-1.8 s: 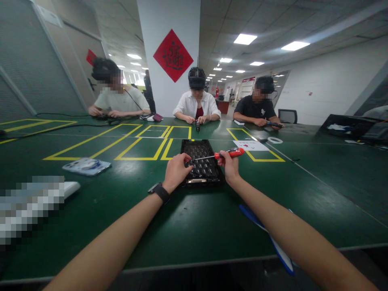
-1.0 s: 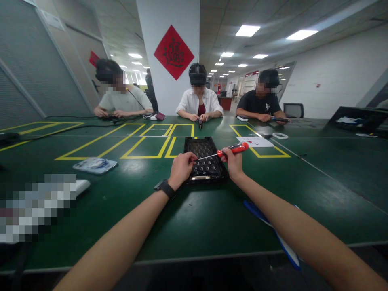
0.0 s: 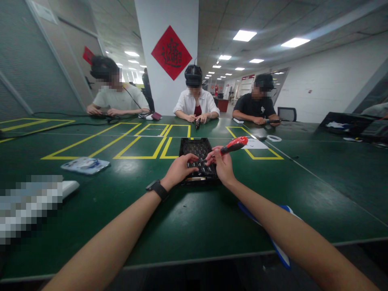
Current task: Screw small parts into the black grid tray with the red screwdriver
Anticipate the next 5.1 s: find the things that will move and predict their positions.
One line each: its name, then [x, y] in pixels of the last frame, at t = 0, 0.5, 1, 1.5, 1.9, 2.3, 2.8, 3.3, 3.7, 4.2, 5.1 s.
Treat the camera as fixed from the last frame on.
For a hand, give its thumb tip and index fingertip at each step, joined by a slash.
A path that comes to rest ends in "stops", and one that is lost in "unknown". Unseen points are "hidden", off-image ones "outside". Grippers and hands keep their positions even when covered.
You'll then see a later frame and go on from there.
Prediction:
red and black screwdriver: [226, 150] [226, 147] [223, 149] [228, 148] [228, 149] [228, 149] [220, 145] [215, 147] [215, 147] [214, 147] [211, 147]
left hand: [198, 169]/[198, 160] [204, 168]/[201, 173] [205, 166]/[203, 176] [205, 166]/[203, 177] [205, 168]/[206, 175] [205, 167]/[205, 175] [210, 172]/[205, 171] [206, 171]/[204, 170] [205, 171]/[204, 171] [207, 171]/[204, 170] [209, 172]/[206, 170]
right hand: [217, 150]/[214, 151] [220, 149]/[215, 154] [216, 151]/[213, 156] [226, 147]/[220, 152] [227, 148]/[221, 152] [226, 148]/[220, 152] [216, 148]/[213, 147] [213, 151]/[209, 147] stops

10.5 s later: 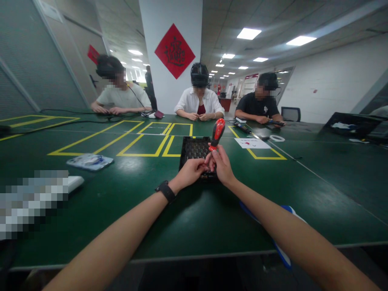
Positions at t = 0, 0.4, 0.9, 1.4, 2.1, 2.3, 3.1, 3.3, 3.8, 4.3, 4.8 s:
red and black screwdriver: [214, 145] [214, 146] [215, 146] [175, 129] [168, 153] [171, 154] [168, 154] stops
black grid tray: [198, 157] [198, 157] [198, 157] [199, 160] [198, 159] [198, 159] [288, 168] [306, 170] [296, 174] stops
small brass metal bar: hidden hidden hidden [196, 177] [196, 177] [196, 177] [315, 197] [341, 201] [328, 204] hidden hidden
left hand: [208, 168]/[208, 170] [208, 168]/[207, 168] [208, 168]/[207, 169] [173, 142]/[172, 146] [168, 160]/[165, 161] [171, 161]/[166, 165] [168, 158]/[166, 163] stops
right hand: [215, 151]/[210, 146] [215, 151]/[210, 146] [215, 151]/[210, 146] [207, 134]/[203, 141] [216, 155]/[216, 155] [215, 157]/[216, 157] unknown

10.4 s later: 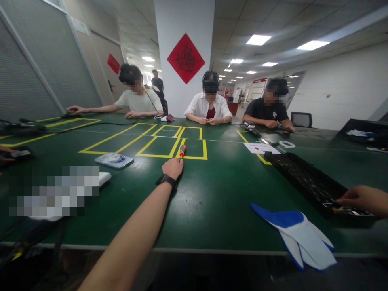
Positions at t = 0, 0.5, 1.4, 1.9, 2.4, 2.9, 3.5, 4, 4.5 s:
red and black screwdriver: [182, 154] [183, 155] [183, 154] [183, 155] [183, 155] [183, 155] [183, 152] [182, 142] [230, 143]
black grid tray: [309, 181] [309, 181] [309, 181] [309, 181] [309, 181] [310, 183] [241, 165] [209, 168] [218, 166]
small brass metal bar: [339, 210] [339, 210] [339, 210] [342, 210] [319, 182] [300, 176] [236, 158] [208, 161] [208, 161]
left hand: [183, 159]/[180, 164] [183, 159]/[180, 164] [183, 159]/[180, 165] [184, 159]/[180, 164] [184, 159]/[180, 164] [186, 160]/[180, 163] [184, 161]/[181, 159] [185, 154]/[183, 151] [206, 158]/[206, 148]
right hand: [335, 198]/[343, 203] [342, 203]/[347, 208] [328, 191]/[327, 192] [339, 204]/[340, 203] [319, 177]/[318, 173] [327, 180]/[326, 183] [258, 161]/[258, 166] [224, 161]/[225, 165] [224, 139]/[221, 148]

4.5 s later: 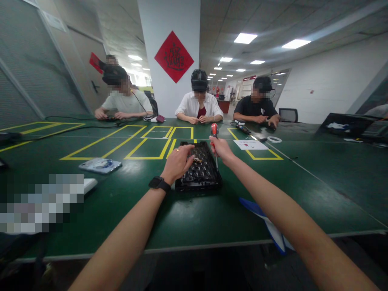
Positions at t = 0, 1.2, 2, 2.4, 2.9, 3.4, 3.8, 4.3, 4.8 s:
red and black screwdriver: [215, 141] [224, 163] stops
small brass metal bar: [197, 160] [196, 154] [194, 177] stops
left hand: [193, 157]/[193, 147] [182, 161]/[183, 150] [184, 158]/[186, 150] [185, 158]/[186, 150] stops
right hand: [210, 138]/[208, 147] [198, 154]/[198, 154] [197, 177]/[196, 176] stops

